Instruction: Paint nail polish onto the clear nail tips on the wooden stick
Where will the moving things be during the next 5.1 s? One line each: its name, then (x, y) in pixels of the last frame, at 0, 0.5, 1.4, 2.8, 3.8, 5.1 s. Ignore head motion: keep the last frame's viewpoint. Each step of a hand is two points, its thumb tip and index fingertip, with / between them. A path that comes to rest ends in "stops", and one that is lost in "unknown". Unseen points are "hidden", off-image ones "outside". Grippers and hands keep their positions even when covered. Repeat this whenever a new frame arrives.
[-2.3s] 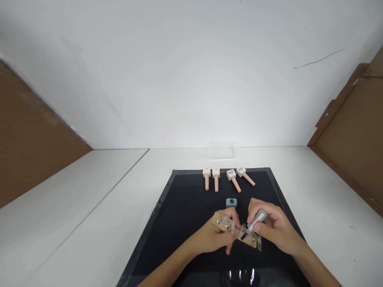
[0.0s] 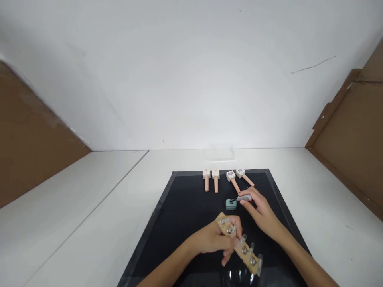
wooden stick with clear nail tips: (238, 245) (244, 249) (243, 252) (243, 249) (236, 235) (235, 235)
silver nail polish brush cap: (244, 198) (240, 199) (245, 190) (241, 194) (254, 214) (252, 212)
left hand: (239, 247)/(236, 239) (247, 251)/(243, 243) (247, 255)/(241, 247) (247, 251)/(241, 242) (238, 234)/(233, 230) (237, 232)/(232, 229)
right hand: (242, 199)/(237, 198) (237, 200)/(233, 199) (241, 191)/(238, 192) (238, 196)/(235, 196) (256, 216)/(248, 220) (251, 212)/(246, 216)

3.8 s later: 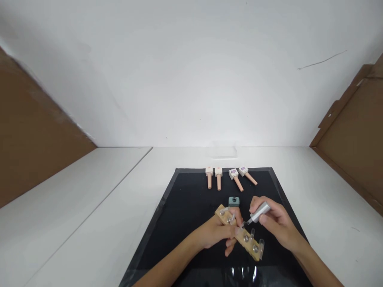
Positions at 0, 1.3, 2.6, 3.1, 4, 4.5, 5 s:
left hand: (241, 232)/(236, 228) (240, 230)/(235, 227) (245, 229)/(240, 227) (245, 230)/(239, 226) (244, 230)/(238, 227) (244, 233)/(238, 230) (250, 236)/(242, 233)
right hand: (260, 215)/(252, 218) (255, 211)/(249, 214) (248, 212)/(260, 223) (249, 210)/(264, 221) (249, 214)/(264, 225) (251, 204)/(267, 219) (248, 209)/(267, 221)

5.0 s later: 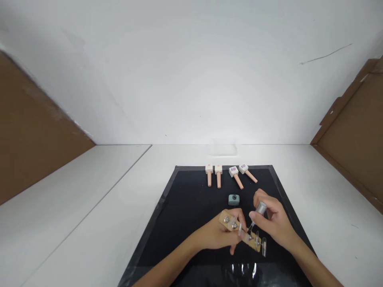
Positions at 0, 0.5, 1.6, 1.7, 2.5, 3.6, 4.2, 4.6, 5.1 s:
wooden stick with clear nail tips: (241, 232) (241, 232) (235, 231) (236, 232) (237, 233) (233, 230) stops
silver nail polish brush cap: (259, 212) (258, 214) (258, 209) (263, 205) (254, 213) (258, 211) (255, 213) (252, 217) (254, 214)
left hand: (249, 236)/(241, 232) (246, 235)/(240, 231) (237, 233)/(233, 228) (237, 232)/(232, 227) (237, 229)/(236, 222) (233, 223)/(232, 219) stops
right hand: (248, 209)/(267, 221) (247, 212)/(265, 223) (250, 205)/(263, 219) (257, 202)/(262, 215) (252, 215)/(247, 216) (251, 212)/(249, 212) (250, 215)/(246, 217) (247, 220)/(242, 218) (249, 215)/(246, 219)

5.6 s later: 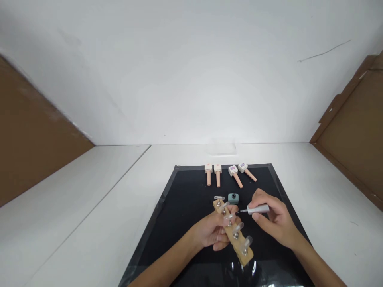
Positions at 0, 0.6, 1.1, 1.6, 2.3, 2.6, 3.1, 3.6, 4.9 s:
wooden stick with clear nail tips: (232, 230) (236, 239) (238, 229) (231, 227) (231, 223) stops
silver nail polish brush cap: (257, 210) (264, 209) (270, 208) (267, 206) (263, 219) (260, 219) (259, 212) (262, 218) (263, 217)
left hand: (230, 222)/(230, 220) (237, 236)/(233, 229) (246, 230)/(240, 230) (238, 228)/(239, 230) (237, 222)/(238, 224) (237, 223)/(238, 224) (239, 222)/(239, 225) (238, 219)/(240, 222) (239, 224)/(240, 226)
right hand: (253, 212)/(250, 214) (263, 216)/(259, 215) (270, 207)/(264, 208) (272, 207)/(261, 208) (260, 217)/(257, 227) (257, 216)/(255, 226) (257, 212)/(253, 217) (256, 213)/(257, 225) (260, 212)/(257, 223)

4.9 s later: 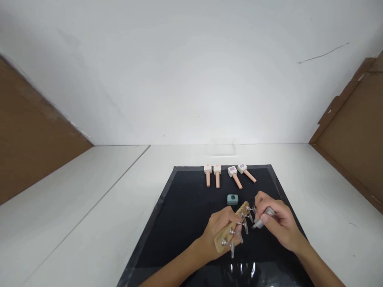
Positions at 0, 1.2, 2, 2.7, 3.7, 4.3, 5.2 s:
silver nail polish brush cap: (263, 218) (258, 217) (260, 212) stops
left hand: (239, 225)/(240, 227) (239, 226)/(239, 228) (238, 224)/(239, 227) (238, 227)/(237, 227) (238, 222)/(233, 222) (242, 229)/(237, 229) (243, 229)/(238, 232)
right hand: (260, 213)/(257, 225) (259, 215)/(253, 222) (259, 209)/(253, 215) (259, 206)/(253, 214) (257, 210)/(252, 217) (258, 205)/(253, 211) (254, 210)/(253, 218)

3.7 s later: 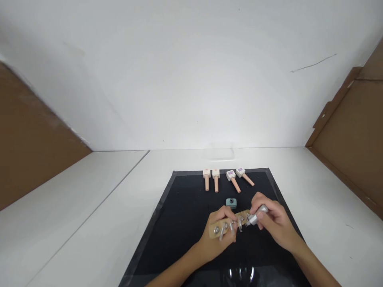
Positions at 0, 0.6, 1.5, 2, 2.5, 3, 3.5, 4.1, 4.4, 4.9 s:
wooden stick with clear nail tips: (231, 224) (235, 227) (236, 228) (236, 227) (235, 230) (235, 235) (237, 239) (235, 239) (237, 240) (238, 239)
silver nail polish brush cap: (257, 214) (257, 210) (257, 213) (258, 220) (261, 206) (259, 208) (254, 216) (257, 213) (255, 216) (254, 218)
left hand: (238, 223)/(234, 224) (242, 230)/(237, 230) (244, 230)/(239, 233) (245, 231)/(239, 232) (242, 235)/(239, 234) (236, 228)/(231, 225) (237, 228)/(233, 227) (234, 231)/(232, 227) (236, 230)/(234, 228) (237, 230)/(235, 229)
right hand: (256, 210)/(251, 218) (256, 205)/(253, 212) (253, 210)/(252, 218) (254, 217)/(253, 227) (259, 203)/(255, 208) (259, 210)/(255, 211) (254, 220)/(249, 220) (252, 213)/(254, 219) (254, 218)/(250, 221) (252, 220)/(250, 224)

